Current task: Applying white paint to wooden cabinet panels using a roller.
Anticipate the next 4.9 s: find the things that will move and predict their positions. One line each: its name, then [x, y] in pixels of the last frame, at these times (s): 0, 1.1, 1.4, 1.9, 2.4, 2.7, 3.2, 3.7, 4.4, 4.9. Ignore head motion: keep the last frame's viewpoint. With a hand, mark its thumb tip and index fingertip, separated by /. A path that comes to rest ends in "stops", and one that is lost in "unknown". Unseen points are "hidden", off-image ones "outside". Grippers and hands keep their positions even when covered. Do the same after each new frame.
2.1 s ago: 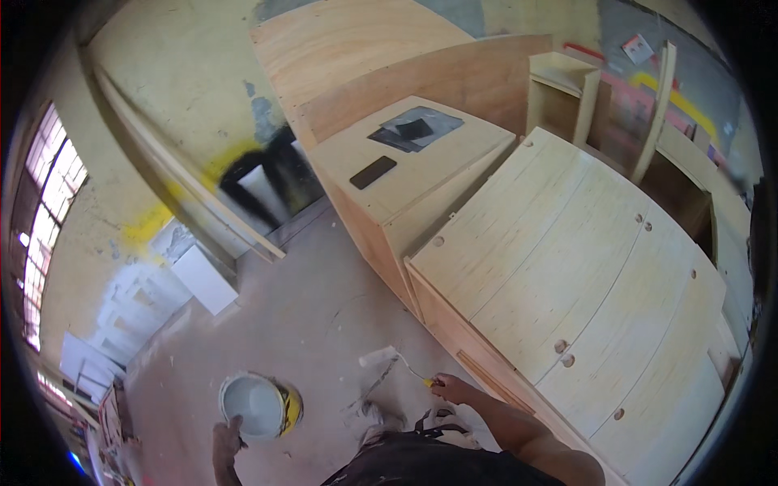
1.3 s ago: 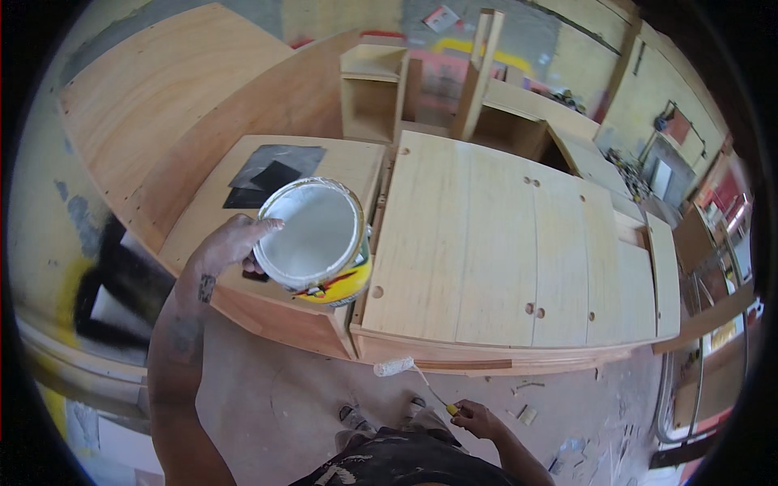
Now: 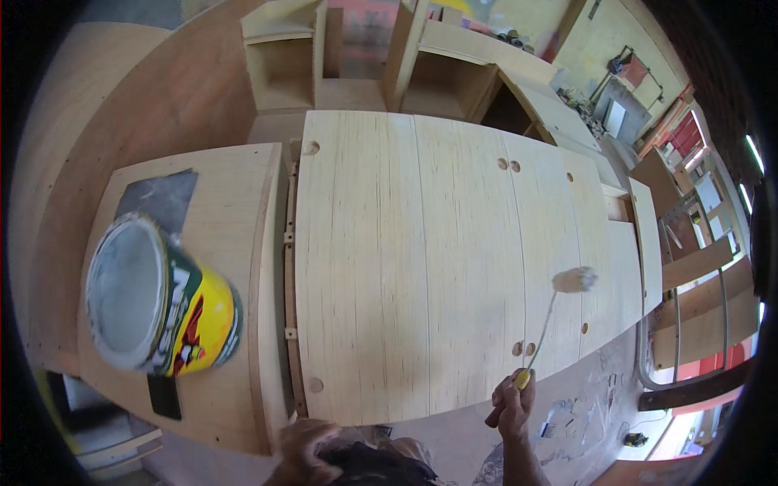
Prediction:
small paint roller with red and yellow handle: [543, 333] [520, 253] [497, 257] [388, 281] [399, 262] [432, 257] [422, 263] [423, 268] stops
left hand: [325, 446]/[308, 416] [446, 370]/[450, 350] [454, 373]/[449, 338] [440, 329]/[426, 314] [428, 297]/[431, 299] [451, 289]/[451, 293] [445, 291]/[441, 294] [450, 295]/[444, 300] stops
right hand: [510, 386]/[512, 382] [500, 303]/[499, 293] [483, 303]/[483, 301] [403, 358]/[410, 334] [459, 329]/[467, 283] [558, 260]/[578, 245] [512, 280]/[520, 241] [562, 247]/[568, 236] stops

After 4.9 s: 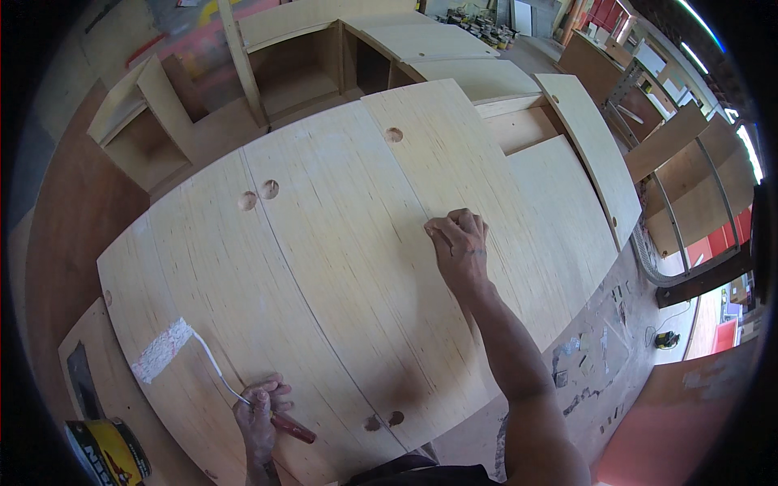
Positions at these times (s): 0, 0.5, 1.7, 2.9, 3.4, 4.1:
small paint roller with red and yellow handle: [220, 374] [220, 374] [229, 371] [221, 379] [240, 365] [212, 435]
left hand: [261, 390]/[272, 386] [260, 390]/[272, 385] [270, 392]/[282, 386] [267, 397]/[281, 390] [277, 390]/[290, 382] [233, 451]/[244, 439]
right hand: [434, 232]/[432, 229] [433, 231]/[431, 228] [342, 127]/[365, 89] [305, 175]/[335, 118] [235, 195]/[250, 142] [160, 239]/[163, 194]

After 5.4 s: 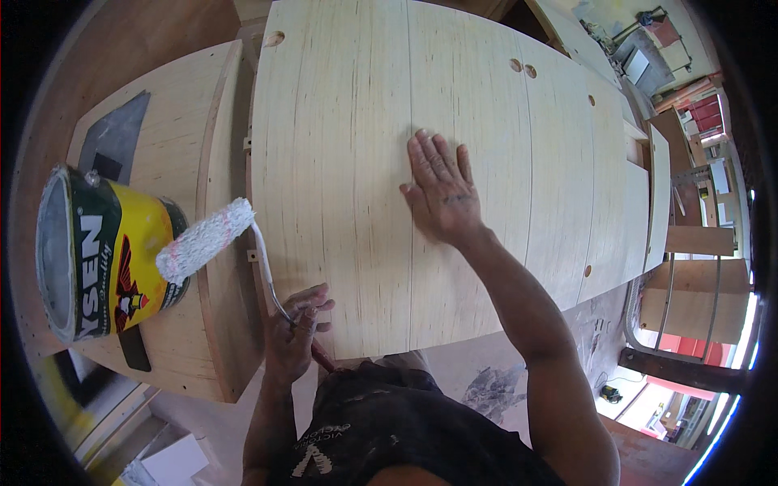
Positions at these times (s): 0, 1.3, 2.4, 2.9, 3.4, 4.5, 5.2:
small paint roller with red and yellow handle: [267, 277] [292, 300] [614, 249] [607, 208] [614, 334] [600, 420] [638, 347]
left hand: [311, 307]/[320, 296] [349, 328]/[346, 319] [609, 282]/[602, 279] [612, 234]/[604, 233] [615, 322]/[602, 319] [606, 401]/[596, 397] [639, 335]/[627, 334]
right hand: [402, 196]/[415, 148] [551, 168]/[579, 144] [578, 354]/[580, 345] [614, 309]/[620, 293] [620, 212]/[630, 186] [626, 303]/[620, 299] [655, 218]/[658, 209]

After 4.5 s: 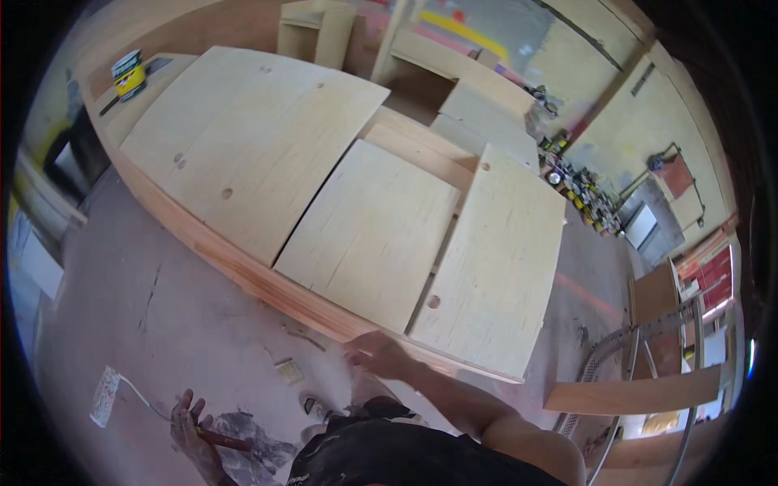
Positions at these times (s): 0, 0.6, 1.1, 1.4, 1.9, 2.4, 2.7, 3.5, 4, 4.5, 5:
yellow and green paint can: [129, 75] [129, 75] [129, 75] [129, 75] [129, 75] [129, 75] [129, 75] [129, 75] [147, 72] [146, 74] [144, 63]
small paint roller with red and yellow handle: [148, 405] [207, 303] [196, 431] outside [139, 343] [118, 267] [105, 231] [172, 86] [174, 91] [187, 94] [190, 78]
left hand: [181, 409]/[184, 395] [246, 325]/[244, 317] [244, 435]/[244, 426] [231, 483]/[229, 473] [166, 345]/[169, 339] [136, 326]/[139, 319] [112, 329]/[114, 335] [92, 107]/[97, 108] [143, 51]/[146, 53] [143, 56]/[145, 57] [142, 50]/[143, 49]
right hand: [351, 361]/[347, 352] [519, 299]/[530, 287] [378, 188]/[392, 158] [311, 371]/[300, 371] [197, 379]/[195, 369] [137, 311]/[143, 315] [112, 262]/[116, 268] [150, 125]/[151, 130] [152, 123]/[149, 130] [162, 122]/[162, 128] [162, 106]/[170, 113]

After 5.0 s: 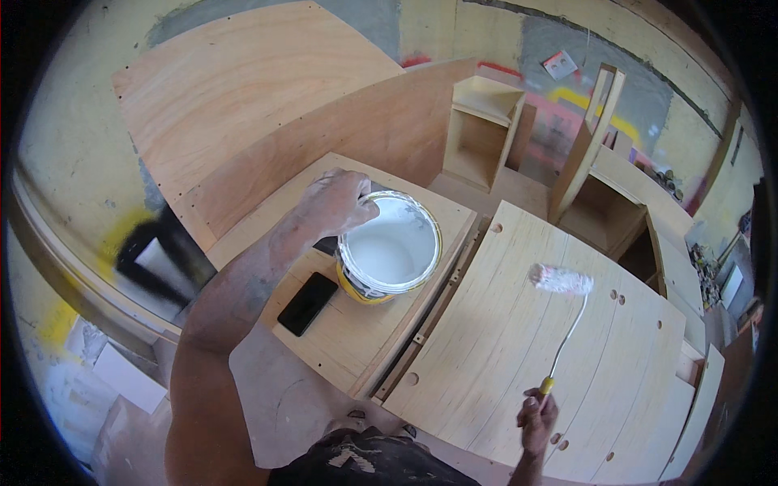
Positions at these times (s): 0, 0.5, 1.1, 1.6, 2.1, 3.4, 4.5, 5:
yellow and green paint can: [387, 248] [405, 275] [414, 290] [413, 286] [417, 288] [419, 282] stops
small paint roller with red and yellow handle: [563, 344] [506, 305] [446, 304] [450, 301] [452, 291] [449, 299] [455, 302] [472, 284]
left hand: [368, 208]/[360, 199] [391, 236]/[386, 219] [396, 252]/[422, 232] [397, 249]/[422, 230] [401, 251]/[427, 231] [409, 247]/[431, 228] [411, 235]/[432, 221] [408, 238]/[429, 220]
right hand: [531, 398]/[528, 395] [566, 384]/[569, 346] [488, 318]/[487, 309] [494, 317]/[490, 300] [499, 303]/[491, 286] [486, 324]/[485, 308] [507, 328]/[501, 307] [537, 307]/[530, 287]

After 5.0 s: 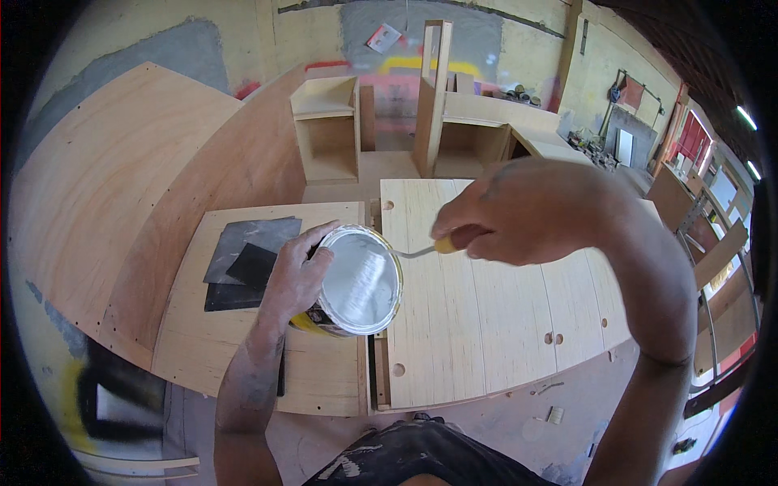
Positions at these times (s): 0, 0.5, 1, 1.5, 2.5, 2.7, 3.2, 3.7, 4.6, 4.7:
yellow and green paint can: [350, 282] [350, 279] [342, 278] [325, 272] [323, 276] [313, 279] [314, 283] [318, 283] [326, 288] [328, 288]
small paint roller with red and yellow handle: [408, 255] [438, 260] [422, 297] [464, 323] [456, 355] [428, 271] [420, 296] [410, 203] [434, 223] [434, 204]
left hand: [325, 251]/[333, 226] [325, 248]/[336, 224] [321, 247]/[329, 227] [287, 246]/[299, 226] [279, 253]/[291, 228] [266, 259]/[278, 233] [271, 263]/[280, 235] [273, 266]/[280, 236] [283, 275]/[291, 240] [285, 275]/[293, 241]
right hand: [473, 241]/[456, 231] [521, 264]/[497, 242] [481, 332]/[465, 330] [470, 376]/[473, 364] [455, 401]/[460, 388] [428, 309]/[433, 302] [423, 340]/[429, 332] [405, 224]/[411, 223] [428, 255]/[434, 247] [429, 228]/[434, 222]

